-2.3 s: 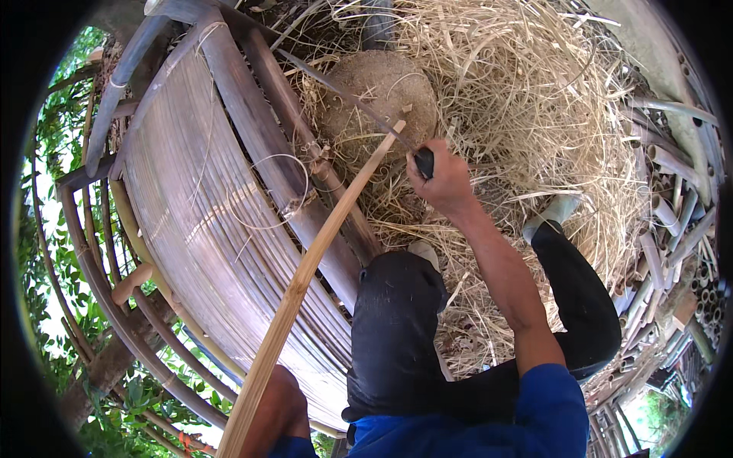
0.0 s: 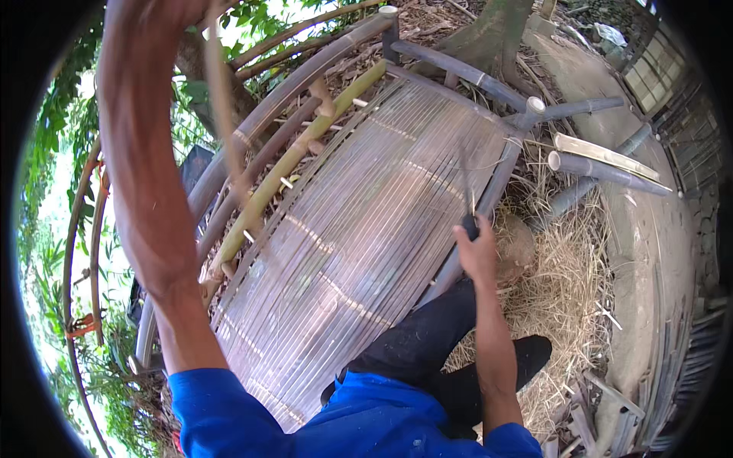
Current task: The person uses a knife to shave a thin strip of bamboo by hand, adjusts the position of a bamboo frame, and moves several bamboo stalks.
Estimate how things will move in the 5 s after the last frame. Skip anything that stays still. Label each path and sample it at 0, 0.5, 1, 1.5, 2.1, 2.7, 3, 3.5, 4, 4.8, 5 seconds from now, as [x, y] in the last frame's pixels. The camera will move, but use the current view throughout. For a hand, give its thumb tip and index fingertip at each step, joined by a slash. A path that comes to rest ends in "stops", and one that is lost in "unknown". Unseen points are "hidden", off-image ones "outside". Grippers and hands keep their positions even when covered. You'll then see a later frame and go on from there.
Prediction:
black-handled knife: [467, 195] [399, 222] [398, 220] [400, 220] [386, 237] [312, 296] stops
thin shaved bamboo slat: [226, 126] [307, 247] [317, 251] [280, 235] [266, 250] [270, 278] [268, 286] [262, 281] [264, 280] [266, 279] [270, 277]
right hand: [461, 231]/[476, 217] [409, 260]/[423, 243] [413, 261]/[427, 243] [417, 259]/[431, 241] [417, 251]/[424, 231] [284, 250]/[276, 236] [281, 256]/[277, 244] [272, 246]/[278, 230] [269, 244]/[277, 230] [265, 219]/[269, 204] [289, 207]/[295, 192]

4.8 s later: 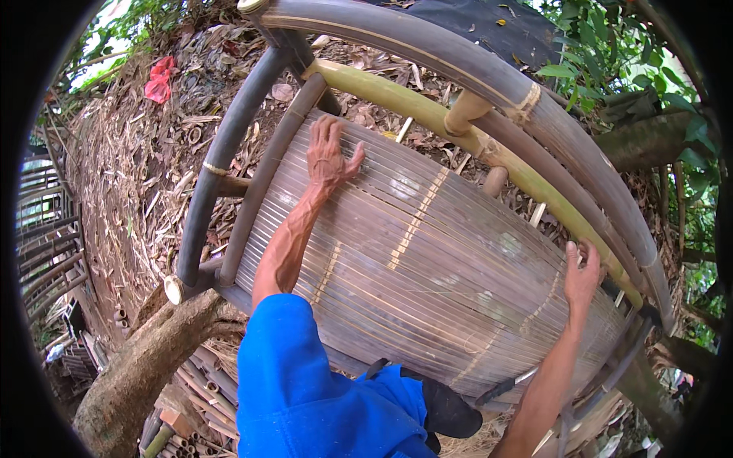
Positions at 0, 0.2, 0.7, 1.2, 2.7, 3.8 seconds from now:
black-handled knife: [515, 381] [515, 381] [515, 381] [548, 392] [536, 363] [536, 363]
thin shaved bamboo slat: [467, 188] [467, 189] [502, 216] hidden hidden hidden
narrow split bamboo strip: hidden hidden hidden hidden outside [559, 449]
left hand: [362, 143]/[345, 121] [366, 141]/[348, 113] [367, 131]/[359, 108] [496, 224]/[508, 206] [547, 435]/[548, 431] [571, 415]/[574, 410]
right hand: [568, 246]/[578, 242] [572, 272]/[580, 269] [533, 338]/[553, 338] [492, 365]/[511, 372] outside [544, 425]/[546, 422]

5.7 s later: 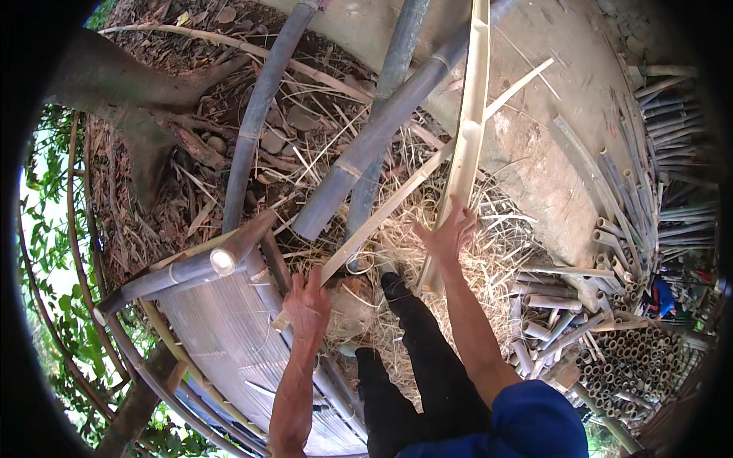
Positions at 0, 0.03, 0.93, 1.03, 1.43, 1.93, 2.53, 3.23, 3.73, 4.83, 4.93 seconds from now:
narrow split bamboo strip: [421, 176] [424, 179] [426, 292] [424, 297] [437, 369] [492, 354] [449, 323] [492, 302] [481, 304] [477, 302] [474, 296]
wide half-split bamboo stalk: [472, 126] [473, 127] [515, 179] [520, 179] [478, 211] [427, 266] [417, 266] [416, 256] [421, 268] [426, 264] [417, 264]
left hand: [317, 287]/[317, 268] [321, 289]/[321, 269] [335, 383]/[330, 391] [335, 391]/[332, 396] [340, 394]/[350, 386] [358, 415]/[357, 398] [382, 415]/[344, 392] [359, 419]/[358, 397] [370, 425]/[370, 396] [377, 407]/[361, 392] [371, 403]/[356, 392]
right hand: [421, 225]/[454, 196] [429, 223]/[459, 195] [513, 243]/[501, 244] [520, 250]/[499, 247] [432, 303]/[441, 283] [388, 355]/[387, 344] [412, 307]/[391, 303] [447, 306]/[445, 302] [439, 308]/[438, 301] stops

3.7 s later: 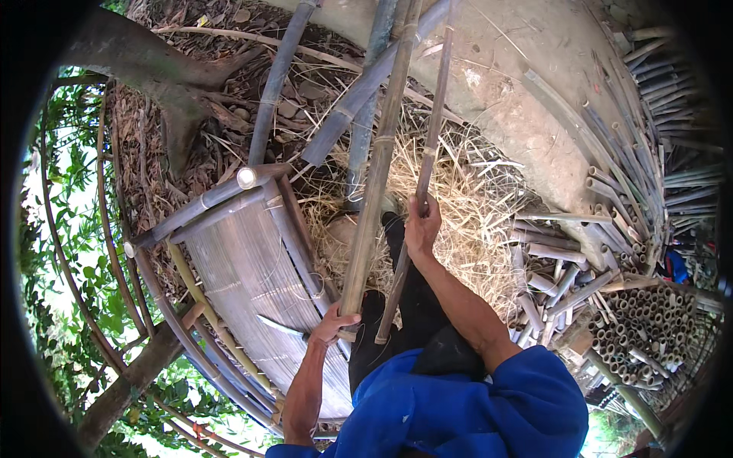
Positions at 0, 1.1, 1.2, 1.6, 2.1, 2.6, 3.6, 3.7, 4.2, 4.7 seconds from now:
narrow split bamboo strip: [428, 160] [424, 158] [423, 155] [398, 174] [403, 160] [407, 158] [397, 158] [397, 158] [415, 159] [417, 163]
wide half-split bamboo stalk: [384, 143] [394, 151] [387, 150] [396, 151] [415, 148] [424, 150] [412, 155] [414, 155] [426, 156] [417, 159]
left hand: [359, 317]/[363, 297] [369, 306]/[356, 296] [363, 301]/[352, 296] [366, 299]/[351, 292] [393, 314]/[382, 300] [401, 318]/[393, 302] [378, 297]/[376, 301] [378, 297]/[375, 308] [388, 295]/[385, 303] [390, 293]/[386, 300]
right hand: [413, 196]/[415, 197] [407, 194]/[410, 194] [409, 192]/[413, 192] [386, 191]/[398, 188] [403, 194]/[409, 197] [435, 173]/[423, 174] [407, 191]/[395, 196] [408, 192]/[396, 198] [417, 191]/[401, 198] [420, 191]/[399, 200]

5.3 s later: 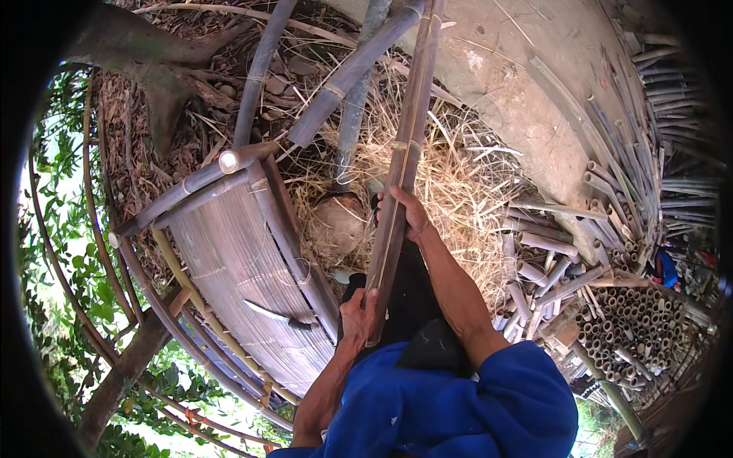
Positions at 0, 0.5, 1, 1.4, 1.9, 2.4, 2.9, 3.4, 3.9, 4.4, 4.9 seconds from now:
black-handled knife: [278, 317] [278, 317] [278, 317] [278, 317] [278, 317] [278, 317] [278, 317] [278, 317] [277, 307] [342, 334] [507, 369]
narrow split bamboo strip: [400, 155] [394, 184] [324, 171] [356, 176] [331, 219] [207, 393] [273, 404] [312, 409] [285, 406] [283, 447] outside
wide half-split bamboo stalk: [412, 149] [408, 175] [369, 146] [332, 130] [315, 113] stops
left hand: [375, 290]/[370, 299] [383, 287]/[369, 299] [304, 314]/[297, 319] [325, 342]/[317, 344] [336, 323]/[324, 324] [211, 420]/[195, 410] [225, 453]/[219, 429] [266, 440]/[271, 434] [283, 411]/[282, 402] outside/[240, 455] outside
right hand: [393, 186]/[382, 194] [392, 185]/[386, 193] [336, 182]/[347, 178] [342, 135]/[334, 140] [351, 41]/[306, 53] [212, 414]/[220, 389] [341, 348]/[352, 329] [326, 326]/[324, 306] [307, 315]/[293, 299] [371, 336]/[373, 320] [494, 361]/[500, 357]

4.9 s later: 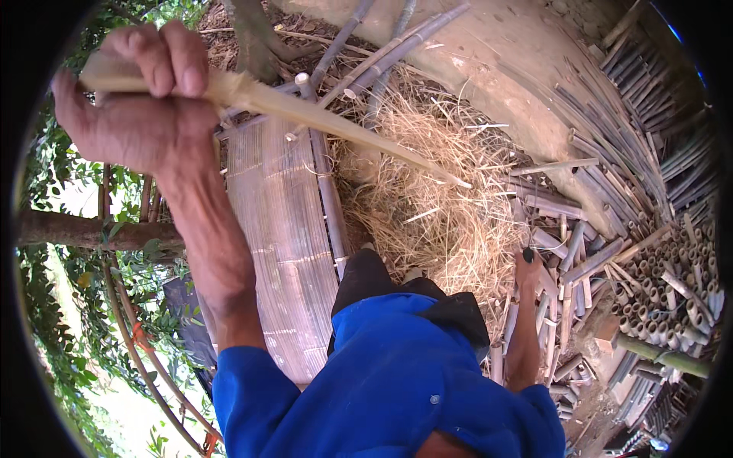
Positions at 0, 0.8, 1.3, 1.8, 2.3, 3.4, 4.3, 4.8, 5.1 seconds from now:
black-handled knife: [529, 238] [429, 159] [447, 123] [453, 139] [440, 181] [524, 154] [539, 165] [491, 188] [515, 125]
narrow split bamboo strip: [309, 114] [186, 63] [269, 16] [355, 120] [383, 139] [468, 140] [468, 140] [444, 147] [447, 107]
right hand: [514, 251]/[521, 252] [434, 192]/[444, 184] [445, 190]/[459, 166] [450, 283]/[477, 214] [447, 307]/[473, 239] [501, 269]/[526, 224] [514, 249]/[530, 217] [481, 231]/[485, 212] [507, 194]/[510, 179]

